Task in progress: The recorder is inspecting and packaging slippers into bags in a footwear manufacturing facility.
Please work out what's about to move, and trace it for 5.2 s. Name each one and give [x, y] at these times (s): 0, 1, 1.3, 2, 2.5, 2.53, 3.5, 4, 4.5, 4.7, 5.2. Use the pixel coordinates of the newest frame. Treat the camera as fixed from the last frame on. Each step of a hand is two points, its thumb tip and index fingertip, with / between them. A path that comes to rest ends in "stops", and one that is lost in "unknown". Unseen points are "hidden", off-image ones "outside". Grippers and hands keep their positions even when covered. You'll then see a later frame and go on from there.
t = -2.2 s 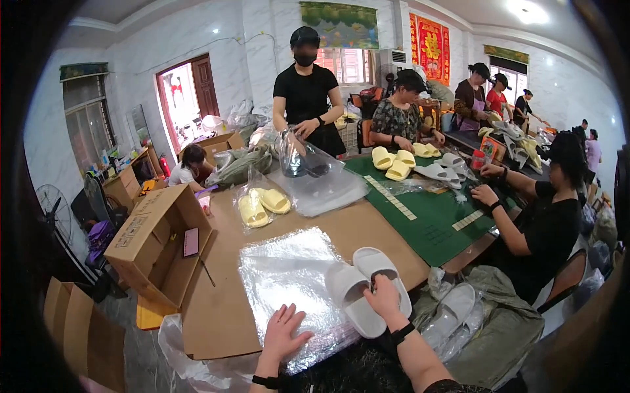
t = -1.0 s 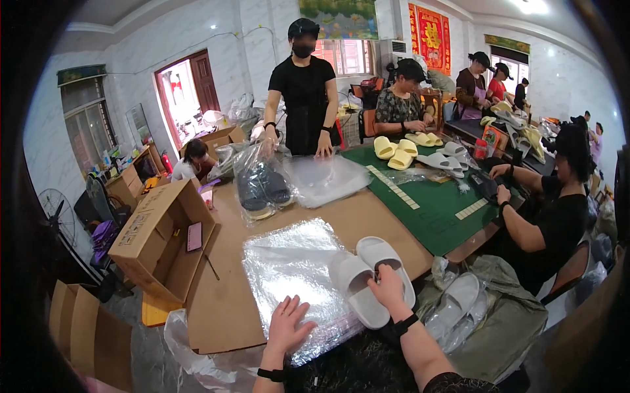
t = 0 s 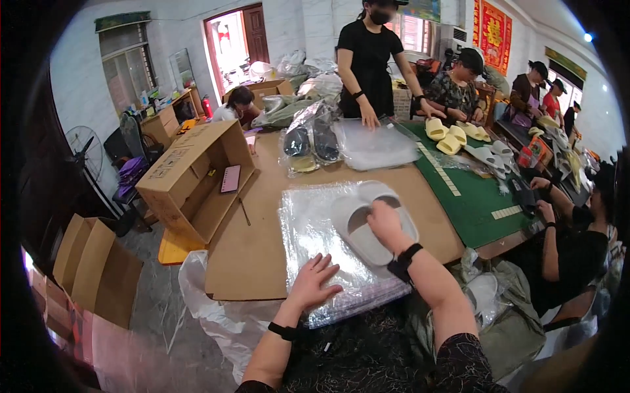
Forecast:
pair of white slippers: [372, 221] [384, 299] [411, 285] [378, 308] [377, 313] [377, 313] [345, 241] [349, 244] [389, 263] [464, 271] [472, 326]
clear plastic bag: [330, 246] [334, 245] [335, 245] [337, 242] [337, 243] [336, 243] [340, 249] [348, 251] [392, 268] [463, 277] [472, 326]
left hand: [341, 289]/[337, 266] [331, 254]/[334, 256] [338, 279]/[339, 266] [339, 278]/[339, 272] [344, 267]/[345, 264] [346, 267]/[346, 263] [337, 278]/[338, 263] [315, 263]/[310, 246] [311, 265]/[304, 248] stops
right hand: [372, 217]/[376, 213] [394, 304]/[397, 289] [423, 286]/[430, 281] [398, 316]/[398, 299] [393, 319]/[397, 307] [392, 316]/[397, 304] [349, 274]/[359, 253] [346, 240]/[359, 240] [392, 262]/[399, 263] [467, 271]/[472, 271] [475, 330]/[471, 334]

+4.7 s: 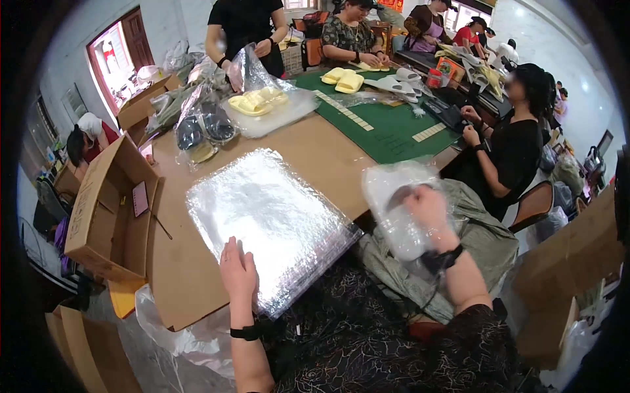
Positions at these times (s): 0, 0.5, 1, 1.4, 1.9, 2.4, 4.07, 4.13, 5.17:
pair of white slippers: [404, 204] [435, 252] [447, 239] [455, 228] stops
clear plastic bag: [406, 210] [436, 251] [446, 235] [455, 224] stops
right hand: [407, 202]/[413, 200] [440, 253]/[439, 258] [455, 256]/[455, 253] [361, 221]/[359, 212] unknown

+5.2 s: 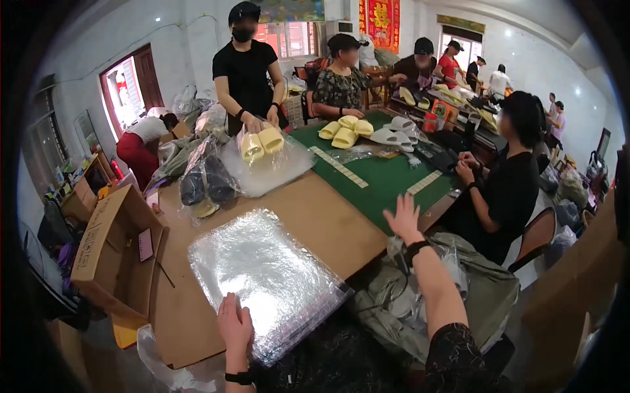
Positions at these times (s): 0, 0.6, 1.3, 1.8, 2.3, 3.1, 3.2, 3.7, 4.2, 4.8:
pair of yellow slippers: hidden hidden hidden hidden hidden [316, 186] [316, 186] [306, 188] [274, 182] [244, 287]
right hand: [385, 212]/[401, 194] [384, 222]/[399, 208] unknown

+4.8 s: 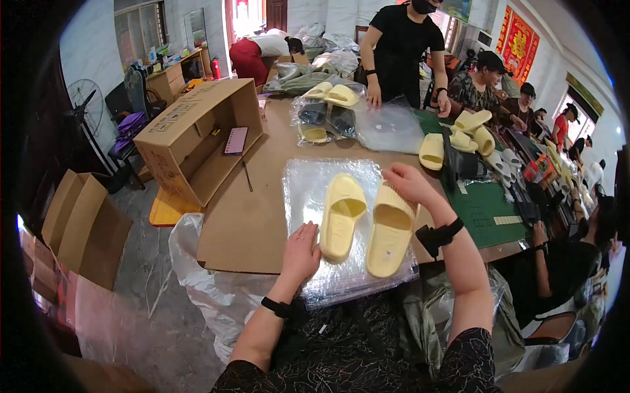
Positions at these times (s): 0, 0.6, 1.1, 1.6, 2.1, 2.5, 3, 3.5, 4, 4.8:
pair of yellow slippers: [366, 222] [359, 216] [377, 216] [395, 236] [420, 249] [444, 246] [441, 260] [435, 259] [439, 258] [391, 277]
clear plastic bag: [340, 231] [340, 231] [340, 231] [340, 231] [340, 231] [341, 224] [337, 223] [330, 218] stops
left hand: [317, 246]/[313, 226] [315, 246]/[313, 224] [317, 245]/[313, 229] [313, 245]/[312, 230] [315, 250]/[313, 229] [337, 268]/[341, 248] [333, 257]/[332, 243] [341, 279]/[335, 245] [327, 239]/[327, 235] [334, 238]/[335, 229]
right hand: [385, 171]/[388, 175] [357, 222]/[374, 221] [365, 215]/[373, 221] [379, 235]/[385, 240] [400, 245]/[407, 252] [430, 255]/[431, 253] [437, 266]/[436, 260] [416, 272]/[421, 272] [421, 270]/[426, 271] [380, 286]/[389, 284]

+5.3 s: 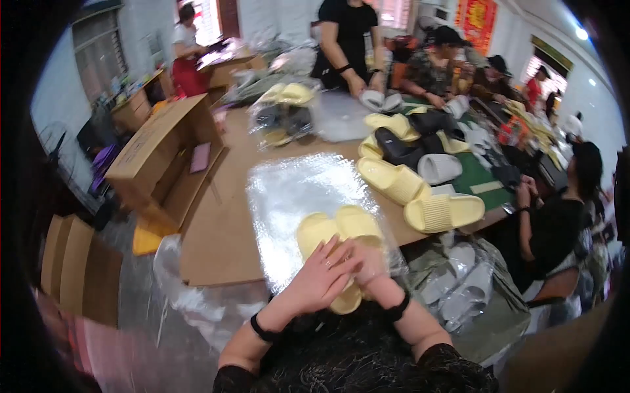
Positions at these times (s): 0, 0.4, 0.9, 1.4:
pair of yellow slippers: [340, 246] [325, 230] stops
left hand: [341, 277]/[356, 257] [347, 304]/[363, 277] [291, 246]/[283, 224] [290, 246]/[282, 226]
right hand: [346, 262]/[344, 255] [321, 229]/[328, 230] [319, 237]/[328, 226] [320, 237]/[330, 223]

